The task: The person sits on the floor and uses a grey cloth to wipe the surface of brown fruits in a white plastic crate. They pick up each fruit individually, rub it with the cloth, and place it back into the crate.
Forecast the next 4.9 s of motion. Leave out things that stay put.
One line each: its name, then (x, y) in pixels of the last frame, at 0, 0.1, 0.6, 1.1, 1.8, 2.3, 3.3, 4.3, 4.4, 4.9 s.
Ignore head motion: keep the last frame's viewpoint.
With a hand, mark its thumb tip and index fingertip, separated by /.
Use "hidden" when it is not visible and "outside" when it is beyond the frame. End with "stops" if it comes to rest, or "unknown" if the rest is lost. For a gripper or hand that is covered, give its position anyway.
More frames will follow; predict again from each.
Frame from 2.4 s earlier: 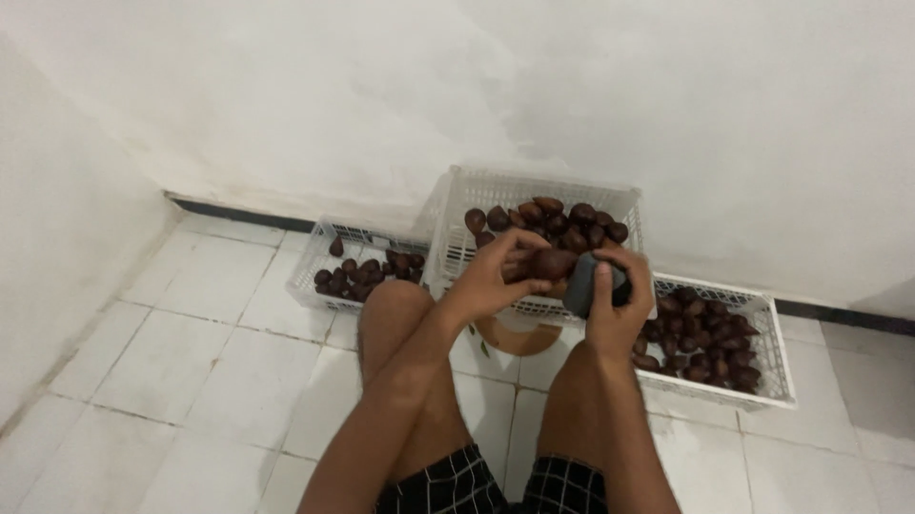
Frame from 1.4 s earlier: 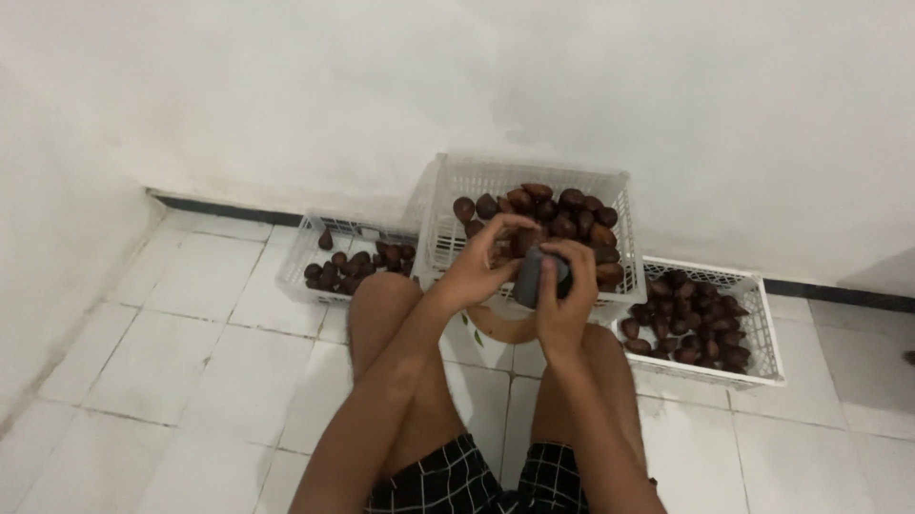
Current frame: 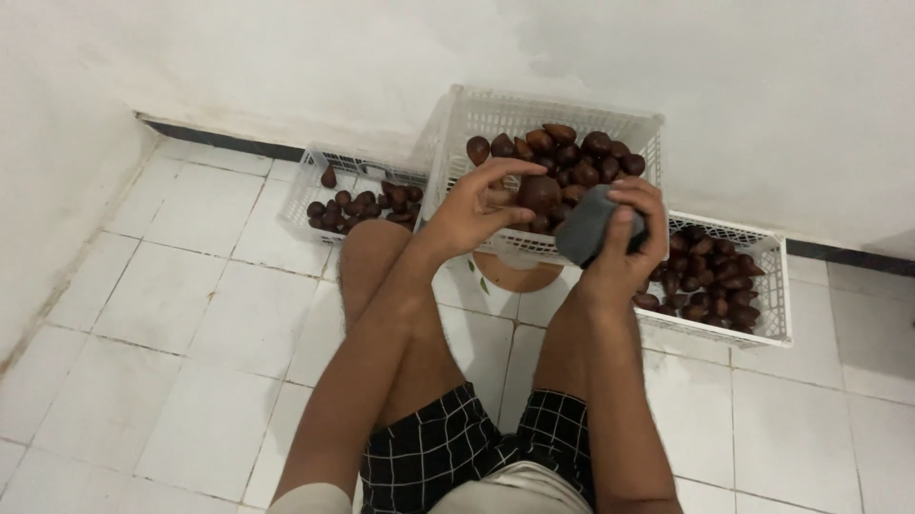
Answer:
grey cloth pad: (593, 228) (568, 225) (579, 214) (544, 218) (556, 217) (561, 217) (548, 217) stops
dark brown salak fruit: (539, 193) (536, 201) (522, 197) (486, 197) (298, 166) (367, 227) (353, 173) stops
pointed reddish-brown salak fruit: (488, 174) (488, 174) (488, 174) (488, 174) (488, 174) (488, 174) (488, 174) (482, 206) (484, 206) (506, 160)
left hand: (532, 211)/(542, 168) (538, 222)/(547, 179) (523, 224)/(513, 177) (473, 182)/(496, 170) (286, 169)/(287, 160) (357, 222)/(362, 235) (478, 195)/(489, 173) (471, 211)/(483, 186) (472, 213)/(479, 189) (511, 176)/(509, 140)
right hand: (630, 206)/(611, 200) (569, 197)/(568, 189) (577, 191)/(575, 188) (550, 193)/(549, 189) (560, 198)/(560, 196) (565, 198)/(568, 190) (553, 198)/(558, 200) (549, 191)/(554, 194) stops

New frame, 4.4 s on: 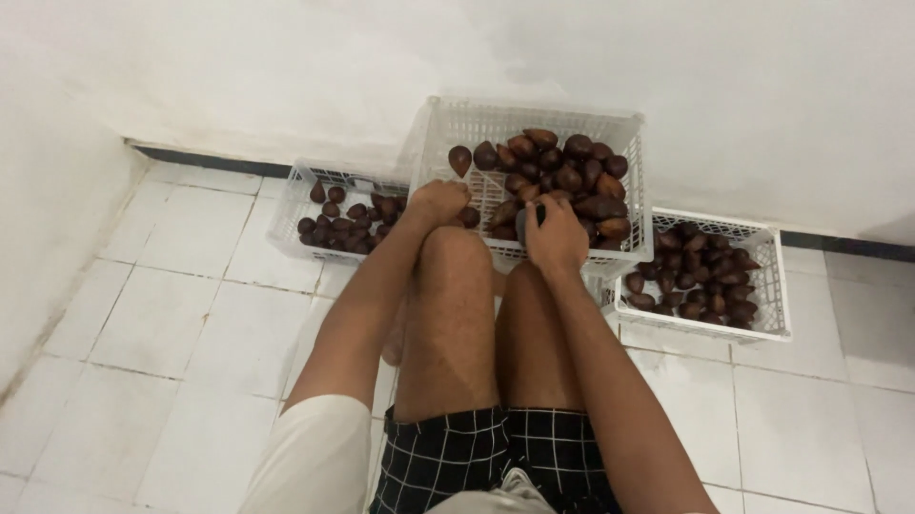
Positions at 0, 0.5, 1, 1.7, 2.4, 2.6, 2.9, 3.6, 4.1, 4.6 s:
grey cloth pad: (528, 221) (527, 220) (534, 218) (534, 220) (536, 220) (535, 221) (538, 221) (543, 160) (536, 216) (534, 170)
pointed reddish-brown salak fruit: (469, 217) (483, 173) (501, 191) (488, 210) (488, 202) (497, 190) (517, 190) (508, 156) (508, 144) (504, 173)
left hand: (459, 224)/(465, 199) (491, 187)/(487, 151) (497, 211)/(500, 182) (498, 227)/(486, 205) (496, 222)/(499, 186) (502, 211)/(507, 174) (518, 206)/(525, 160) (516, 166)/(534, 122) (513, 166)/(522, 124) (504, 184)/(518, 160)
right hand: (530, 202)/(537, 202) (532, 199)/(539, 200) (539, 199)/(545, 202) (539, 200)/(543, 205) (541, 201)/(541, 199) (538, 204)/(542, 198) (538, 206)/(542, 197) (528, 162)/(535, 139) (529, 202)/(535, 198) (525, 167)/(527, 157)

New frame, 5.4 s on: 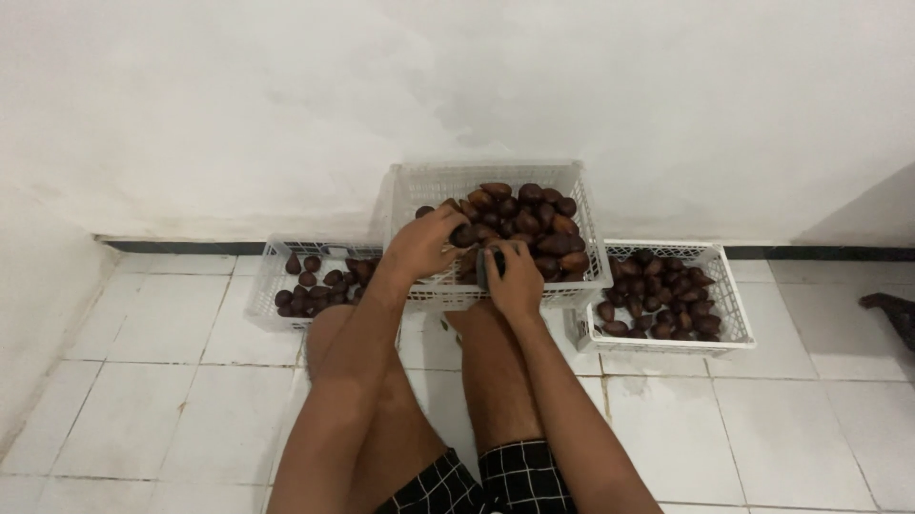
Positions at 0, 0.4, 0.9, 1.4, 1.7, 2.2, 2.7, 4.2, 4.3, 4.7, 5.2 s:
grey cloth pad: (488, 266) (486, 267) (487, 266) (489, 269) (491, 263) (491, 268) (489, 264) (428, 362) (387, 411) (554, 266) (455, 287)
pointed reddish-brown salak fruit: (463, 234) (465, 241) (479, 239) (470, 244) (470, 244) (473, 243) (473, 238) (487, 235) (484, 242) (419, 247) (450, 254)
left hand: (461, 253)/(466, 224) (462, 257)/(469, 228) (473, 254)/(479, 226) (456, 254)/(473, 227) (455, 249)/(474, 223) (466, 252)/(476, 221) (466, 248)/(466, 218) (472, 216)/(487, 228) (470, 213)/(481, 226) (394, 225)/(420, 240) (454, 249)/(450, 234)
right hand: (488, 249)/(489, 247) (487, 251)/(489, 251) (488, 251)/(494, 245) (484, 254)/(487, 244) (483, 257)/(486, 252) (482, 256)/(487, 253) (477, 262)/(492, 238) (410, 353)/(413, 368) (408, 378)/(396, 394) (559, 244)/(558, 239) (485, 282)/(494, 266)

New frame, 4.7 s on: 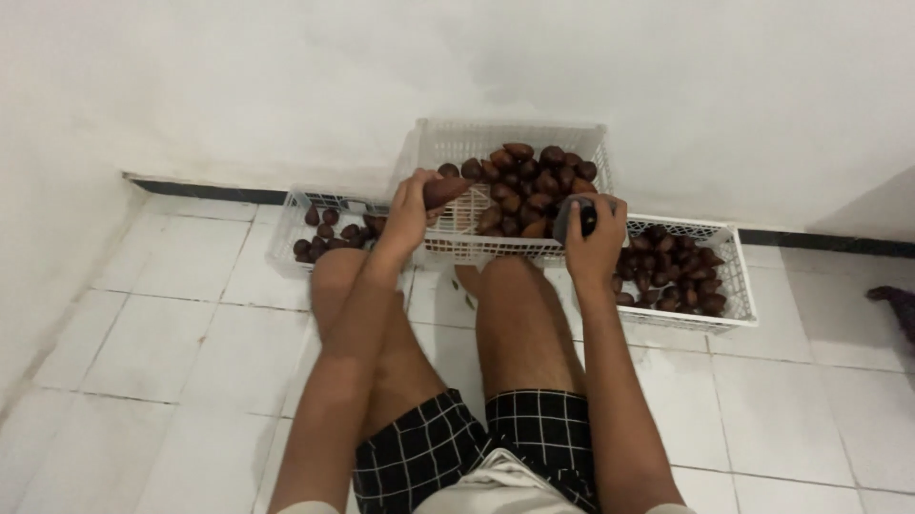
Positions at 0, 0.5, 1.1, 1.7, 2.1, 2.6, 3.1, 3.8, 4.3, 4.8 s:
grey cloth pad: (573, 220) (478, 230) (581, 219) (637, 214) (589, 208) (559, 231) (539, 209) (549, 210) (526, 221) (555, 194)
pointed reddish-brown salak fruit: (446, 190) (474, 201) (531, 165) (513, 169) (517, 163) (508, 175) (498, 185) (497, 188) (502, 167) (513, 183)
left hand: (424, 166)/(447, 184) (479, 194)/(475, 183) (536, 173)/(529, 151) (498, 163)/(521, 158) (528, 185)/(514, 142) (521, 196)/(518, 155) (517, 201)/(518, 167) (516, 211)/(503, 171) (503, 181)/(496, 162) (508, 187)/(509, 170)
right hand: (580, 198)/(580, 194) (507, 228)/(516, 214) (579, 208)/(582, 197) (631, 201)/(644, 197) (589, 196)/(596, 184) (559, 211)/(562, 204) (543, 192)/(540, 183) (548, 196)/(544, 182) (516, 206)/(513, 192) (548, 184)/(550, 172)

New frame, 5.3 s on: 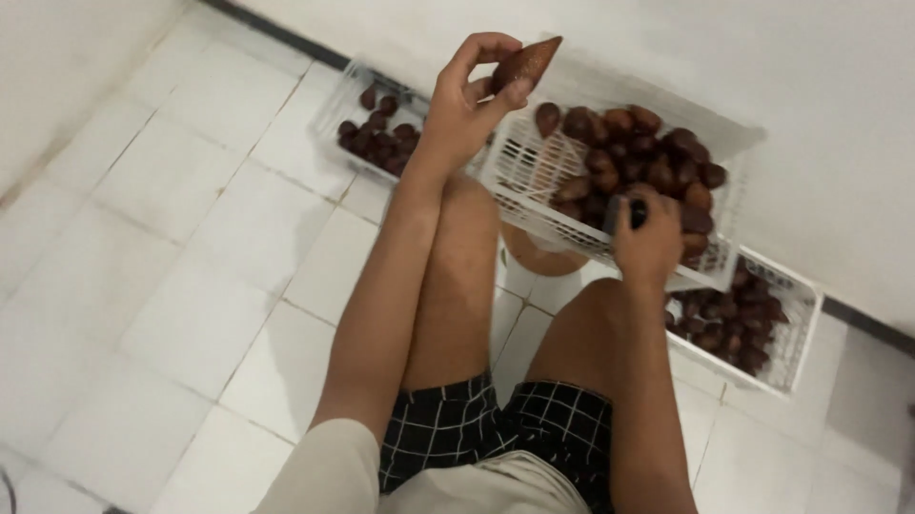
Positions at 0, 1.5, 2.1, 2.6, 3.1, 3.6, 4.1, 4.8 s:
pointed reddish-brown salak fruit: (525, 66) (383, 95) hidden hidden hidden hidden hidden hidden
elongated brown salak fruit: (572, 188) (572, 188) (572, 188) (572, 188) (595, 163) (589, 162) (620, 149) (604, 125)
left hand: (521, 90)/(518, 55) (410, 102)/(402, 90) (550, 203)/(547, 180) (564, 206)/(597, 176) (581, 195)/(603, 183) (580, 169)/(577, 162) (607, 158)/(624, 134) (595, 139)/(601, 118)

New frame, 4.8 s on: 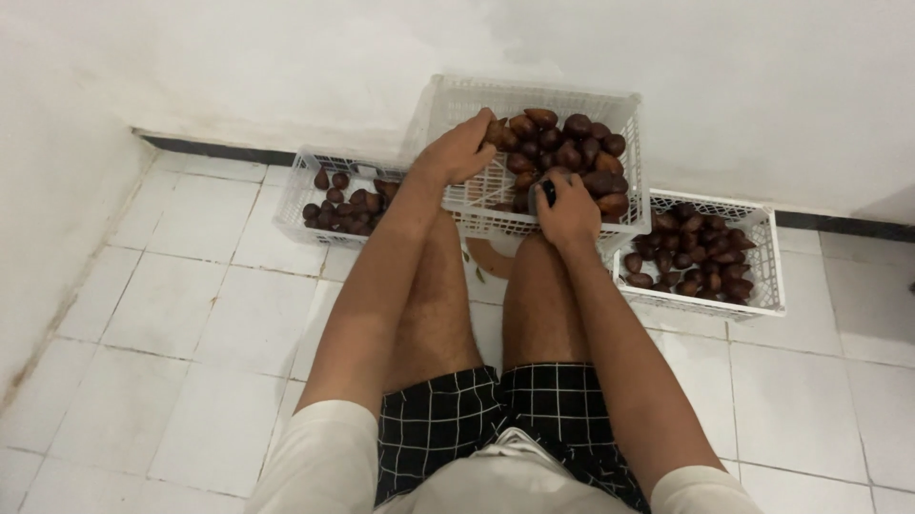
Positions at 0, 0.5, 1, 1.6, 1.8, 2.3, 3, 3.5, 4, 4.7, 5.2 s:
elongated brown salak fruit: (495, 133) (489, 136) (487, 138) (484, 140) (484, 152) (469, 152) (475, 157) (498, 164) (498, 168) (504, 161) (508, 172)
left hand: (491, 146)/(492, 129) (487, 143)/(488, 133) (499, 137)/(491, 140) (503, 145)/(487, 150) (505, 155)/(492, 157) (490, 157)/(479, 157) (496, 163)/(484, 155) (523, 179)/(504, 164) (497, 186)/(494, 158) (502, 178)/(503, 146) (509, 188)/(510, 166)
right hand: (537, 186)/(548, 179) (538, 186)/(550, 178) (539, 185)/(550, 177) (540, 185)/(549, 178) (540, 184)/(549, 178) (541, 187)/(552, 179) (542, 187)/(552, 178) (545, 186)/(555, 178) (544, 188)/(553, 179) (546, 190)/(552, 171) (539, 183)/(536, 162)

